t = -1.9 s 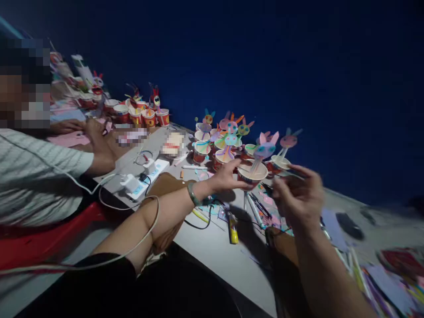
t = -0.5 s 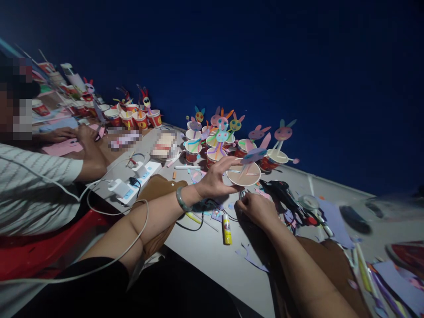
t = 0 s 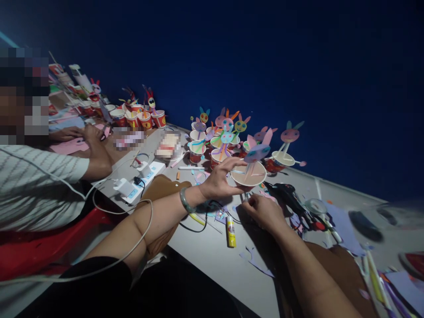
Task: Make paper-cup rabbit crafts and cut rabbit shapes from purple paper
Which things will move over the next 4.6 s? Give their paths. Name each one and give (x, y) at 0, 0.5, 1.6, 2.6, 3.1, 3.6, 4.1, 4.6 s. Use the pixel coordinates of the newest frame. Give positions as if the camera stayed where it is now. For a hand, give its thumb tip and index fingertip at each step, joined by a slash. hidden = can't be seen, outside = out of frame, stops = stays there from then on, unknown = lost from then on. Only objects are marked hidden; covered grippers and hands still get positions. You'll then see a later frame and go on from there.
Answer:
red paper cup with pink-eared purple rabbit: (248, 177) (249, 179) (254, 196) stops
left hand: (249, 191)/(248, 165) (250, 194)/(248, 166) (251, 209)/(261, 177) (256, 219)/(261, 184) (260, 219)/(261, 196) (261, 219)/(263, 190) (258, 220)/(268, 189) (260, 222)/(268, 190)
right hand: (245, 201)/(248, 207) (252, 199)/(255, 199) (258, 190)/(260, 188) (261, 189)/(261, 185) (260, 187)/(261, 187) (257, 189)/(257, 187) (249, 197)/(247, 192) (249, 200)/(249, 198)

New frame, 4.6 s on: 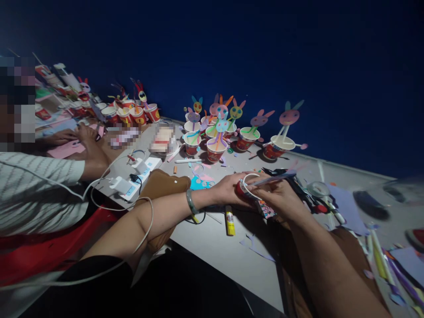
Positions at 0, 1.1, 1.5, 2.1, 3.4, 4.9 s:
red paper cup with pink-eared purple rabbit: (250, 187) (246, 173) (246, 175) (247, 179) (246, 173) (235, 157)
left hand: (258, 210)/(266, 177) (257, 193)/(258, 172) (256, 195)/(257, 175) (252, 200)/(257, 175) (252, 194)/(255, 171) (244, 167)/(238, 154)
right hand: (245, 188)/(246, 187) (263, 179)/(270, 170) (264, 182)/(263, 178) (265, 189)/(263, 187) (261, 176)/(267, 175) (249, 200)/(253, 201)

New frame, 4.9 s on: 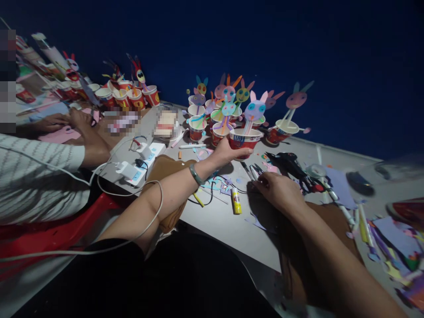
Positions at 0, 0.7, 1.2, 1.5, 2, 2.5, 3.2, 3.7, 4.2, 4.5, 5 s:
red paper cup with pink-eared purple rabbit: (244, 140) (244, 139) (245, 139) (245, 145) (243, 149) (240, 146) (244, 146) (243, 146) (245, 147) (246, 146) (245, 137)
small purple paper cutout: hidden hidden hidden hidden (248, 172) (249, 170) (251, 166) (257, 164) (255, 162) hidden hidden
left hand: (255, 149)/(247, 137) (254, 147)/(246, 137) (255, 147)/(247, 137) (251, 155)/(245, 140) (247, 161)/(240, 141) (245, 159)/(236, 139) (247, 161)/(235, 140) (246, 159)/(226, 136) (246, 160)/(231, 141) (245, 160)/(234, 141) (241, 157)/(233, 141)
right hand: (255, 182)/(258, 184) (237, 180)/(241, 182) (239, 174)/(241, 178) (234, 172)/(239, 176) (243, 174)/(248, 177) (248, 168)/(254, 169) (252, 164)/(254, 167) (259, 162)/(262, 165) (257, 162)/(258, 163) (249, 157)/(247, 157) (245, 139)/(244, 141)

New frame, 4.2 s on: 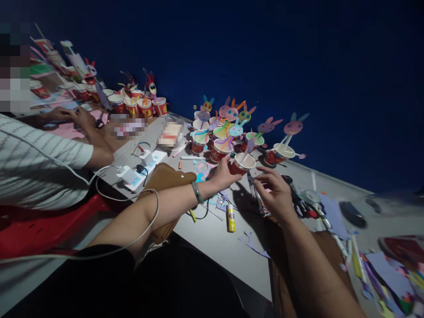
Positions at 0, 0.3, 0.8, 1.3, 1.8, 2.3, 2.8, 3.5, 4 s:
red paper cup with pink-eared purple rabbit: (243, 164) (244, 164) (244, 155) (241, 154) (246, 155) stops
yellow glue stick: (231, 219) (231, 219) (231, 219) (231, 219) (231, 219) (231, 219) (231, 219) (266, 184) (276, 184)
small purple paper cutout: (252, 180) hidden hidden hidden (251, 173) (251, 175) (249, 171) (247, 172) (251, 178)
left hand: (243, 177)/(231, 157) (242, 177)/(233, 157) (239, 174)/(232, 157) (239, 174)/(233, 160) (253, 176)/(250, 174) (255, 180)/(248, 180) (249, 173)/(245, 174) (246, 173)/(244, 175) (250, 179)/(248, 181)
right hand: (254, 181)/(255, 182) (246, 174)/(245, 175) (243, 157)/(243, 159) (241, 156)/(240, 155) (254, 173)/(256, 176) (251, 176)/(253, 180) (233, 211)/(240, 215) (262, 187)/(265, 186) (269, 183)/(272, 179)

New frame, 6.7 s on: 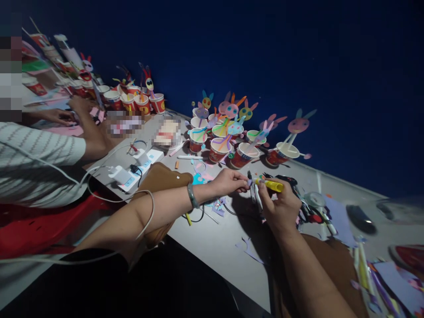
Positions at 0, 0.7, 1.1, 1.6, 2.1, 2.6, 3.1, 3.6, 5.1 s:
yellow glue stick: (270, 185) (280, 185) (262, 188) (261, 190) (267, 187) (271, 188) (258, 190) (261, 189) (240, 200)
left hand: (249, 185)/(251, 184) (249, 182)/(252, 183) (249, 180)/(252, 181) (251, 179)/(250, 183) (249, 178)/(251, 182) (247, 178)/(250, 182) (246, 177)/(249, 180) (246, 176)/(249, 180) (250, 175)/(251, 178)
right hand: (261, 183)/(266, 180) (270, 182)/(274, 179) (253, 187)/(257, 182) (252, 188)/(255, 184) (259, 187)/(263, 182) (261, 186)/(266, 181) (253, 188)/(255, 184) (254, 186)/(256, 184) (260, 185)/(262, 183)

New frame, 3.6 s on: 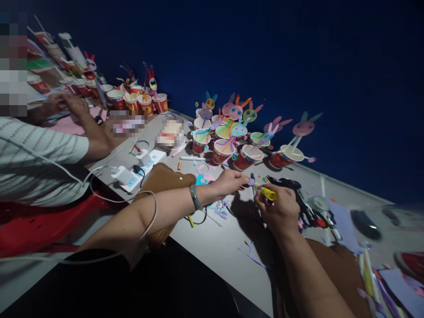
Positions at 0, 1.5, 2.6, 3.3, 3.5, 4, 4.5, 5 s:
yellow glue stick: (266, 193) (244, 203) stops
small purple paper cutout: (251, 182) (255, 179) (255, 192) (256, 194) (259, 193) (257, 194) (259, 186) (266, 181)
left hand: (250, 179)/(253, 182) (253, 177)/(255, 180) (255, 190)/(253, 194) (260, 188)/(255, 188) (259, 193)/(255, 191) (256, 196)/(253, 195) (258, 187)/(253, 188) (251, 181)/(250, 177)
right hand: (258, 189)/(260, 186) (264, 188)/(266, 187) (261, 192)/(259, 192) (259, 193)/(263, 198) (256, 196)/(259, 200) (256, 193)/(258, 197) (262, 188)/(264, 190) (269, 183)/(271, 185)

